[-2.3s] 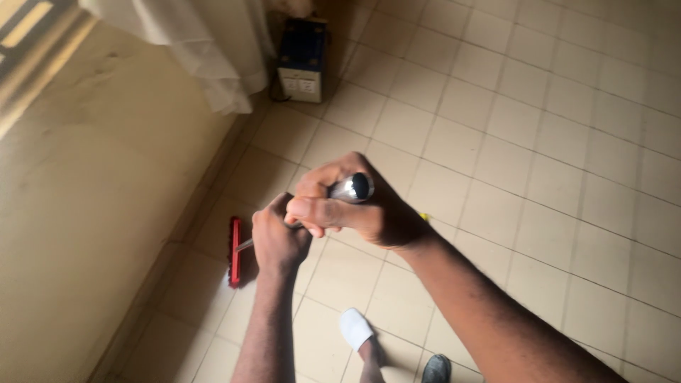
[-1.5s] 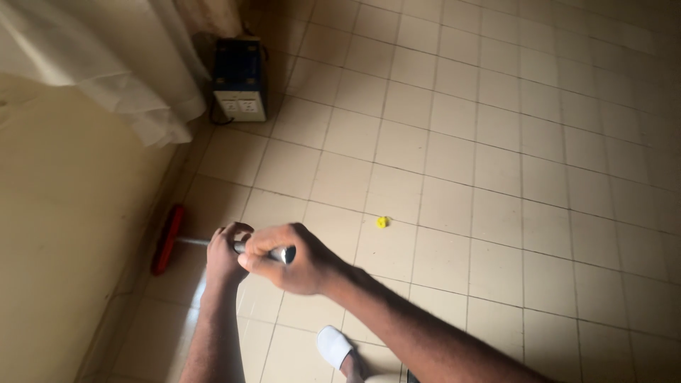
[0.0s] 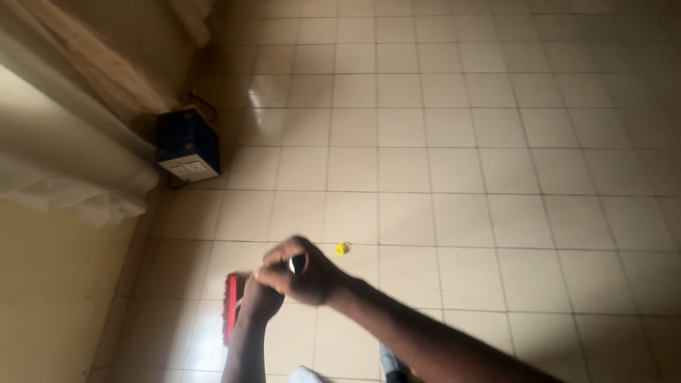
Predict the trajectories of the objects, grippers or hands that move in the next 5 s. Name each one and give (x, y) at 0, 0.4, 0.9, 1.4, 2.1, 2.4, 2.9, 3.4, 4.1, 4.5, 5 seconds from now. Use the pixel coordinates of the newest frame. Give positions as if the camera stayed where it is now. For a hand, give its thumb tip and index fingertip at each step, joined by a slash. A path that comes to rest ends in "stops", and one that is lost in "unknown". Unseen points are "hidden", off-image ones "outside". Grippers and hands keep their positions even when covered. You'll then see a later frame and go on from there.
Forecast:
red broom with metal handle: (243, 299) (342, 255) outside outside outside outside (426, 343) (566, 308) outside outside outside
left hand: (281, 279)/(282, 277) (347, 249)/(343, 238) (284, 349)/(275, 329) outside (367, 373)/(365, 357) (357, 351)/(357, 346) (400, 320)/(396, 321) (489, 289)/(489, 279) outside outside (676, 382)/(660, 378)
right hand: (257, 271)/(270, 277) (330, 256)/(357, 267) outside outside outside outside (481, 340)/(492, 354) outside outside outside outside

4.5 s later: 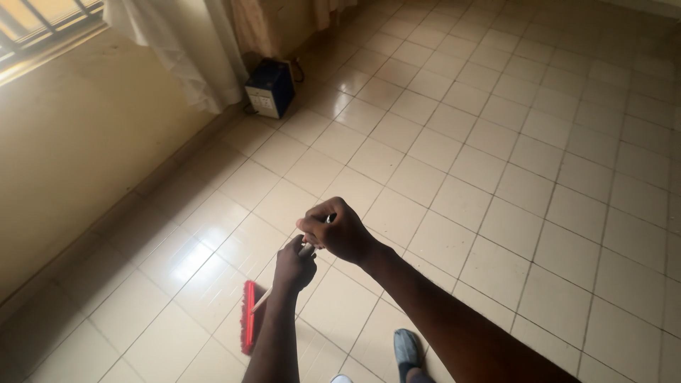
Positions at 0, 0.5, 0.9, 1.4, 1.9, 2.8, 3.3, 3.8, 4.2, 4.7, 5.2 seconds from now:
red broom with metal handle: (268, 293) (374, 202) (410, 192) (374, 272) (425, 195) outside outside outside outside outside outside
left hand: (308, 254)/(310, 244) (378, 202)/(377, 205) (392, 184)/(394, 184) (370, 258)/(371, 256) (412, 200)/(410, 206) (386, 379)/(386, 365) (452, 372)/(457, 365) outside outside outside (591, 381)/(589, 370)
right hand: (300, 222)/(324, 238) (378, 169)/(396, 173) (426, 137)/(446, 156) (415, 206)/(432, 217) (444, 162)/(457, 163) outside outside outside outside outside outside

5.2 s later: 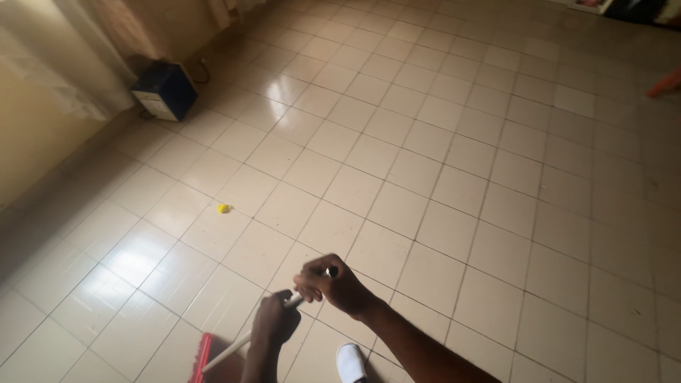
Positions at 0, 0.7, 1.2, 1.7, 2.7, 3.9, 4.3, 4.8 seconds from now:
red broom with metal handle: (250, 335) (275, 182) (257, 219) (301, 201) (360, 263) (463, 222) (475, 304) (574, 202)
left hand: (288, 309)/(296, 301) (291, 194)/(302, 189) (288, 197)/(292, 196) (319, 187)/(328, 182) (359, 230)/(351, 238) (440, 228)/(432, 220) (446, 271)/(443, 271) (522, 183)/(520, 189)
right hand: (297, 280)/(315, 295) (252, 148)/(282, 152) (265, 142)/(285, 152) (316, 134)/(333, 144) (374, 209)/(385, 218) (492, 197)/(514, 211) (536, 249)/(550, 257) (627, 151)/(654, 150)

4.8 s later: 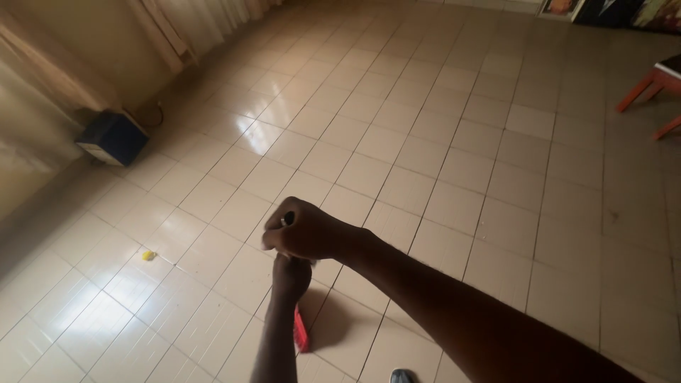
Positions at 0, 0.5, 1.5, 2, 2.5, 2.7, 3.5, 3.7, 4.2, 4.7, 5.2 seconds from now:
red broom with metal handle: (294, 287) (242, 286) (142, 257) (25, 327) (81, 314) (102, 245) (67, 244) (55, 294) (51, 239) outside outside
left hand: (305, 246)/(308, 252) (250, 257)/(247, 244) (186, 227)/(190, 219) (88, 274)/(101, 266) (132, 278)/(135, 272) (139, 236)/(145, 233) (91, 255)/(99, 257) (98, 276)/(109, 277) (94, 236)/(100, 236) (29, 203)/(28, 198) (31, 246)/(33, 246)
right hand: (270, 247)/(296, 249) (200, 261)/(231, 255) (119, 196)/(131, 206) outside/(19, 262) (64, 258)/(87, 259) (60, 213)/(80, 210) (6, 223)/(43, 224) (26, 244)/(51, 251) outside/(5, 214) outside outside

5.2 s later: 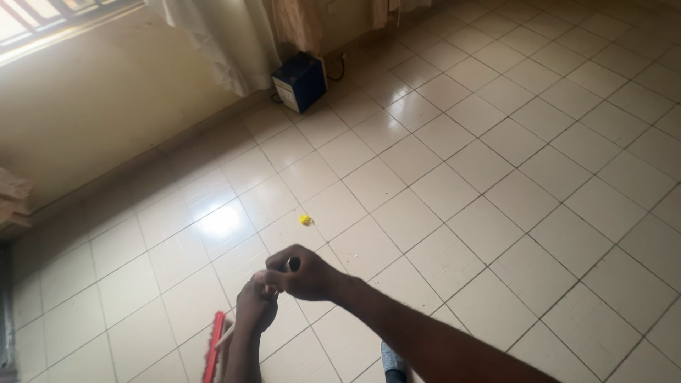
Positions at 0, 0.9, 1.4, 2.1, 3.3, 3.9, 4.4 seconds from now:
red broom with metal handle: (236, 324) (276, 206) (191, 223) (191, 181) (190, 163) (213, 86) (172, 94)
left hand: (273, 285)/(271, 282) (296, 189)/(286, 171) (212, 223)/(222, 217) (226, 179)/(233, 179) (209, 176)/(214, 174) (238, 89)/(236, 83) (196, 99)/(196, 93)
right hand: (259, 276)/(275, 290) (219, 177)/(251, 183) (174, 179)/(194, 195) (144, 133)/(155, 140) (177, 124)/(190, 134) (159, 32)/(174, 40) (121, 38)/(136, 47)

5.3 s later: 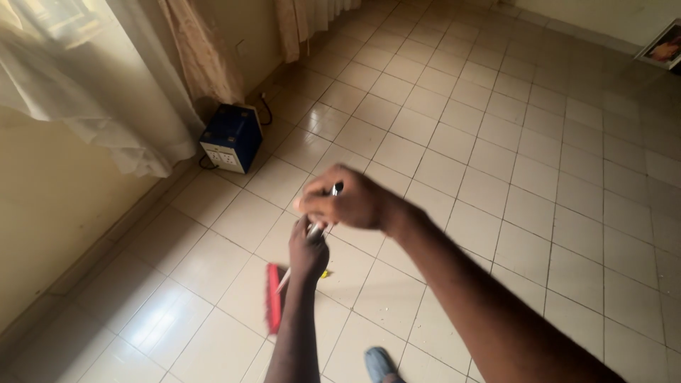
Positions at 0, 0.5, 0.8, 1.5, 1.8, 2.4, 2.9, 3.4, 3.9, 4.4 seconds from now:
red broom with metal handle: (298, 261) (262, 165) (224, 193) (236, 114) (204, 70) (130, 122) (159, 86) (144, 91) (176, 81) (162, 27)
left hand: (317, 234)/(317, 214) (272, 177)/(277, 172) (244, 190)/(249, 188) (266, 126)/(272, 121) (226, 91)/(230, 88) (172, 140)/(165, 129) (193, 103)/(190, 105) (179, 121)/(181, 112) (210, 105)/(219, 105) (187, 59)/(191, 58)
right hand: (301, 208)/(314, 223) (220, 102)/(247, 122) (237, 123)/(258, 139) (239, 67)/(261, 81) (163, 38)/(179, 45) (138, 95)/(146, 107) (141, 45)/(151, 62) (141, 75)/(150, 90) (175, 34)/(179, 48) outside/(126, 0)

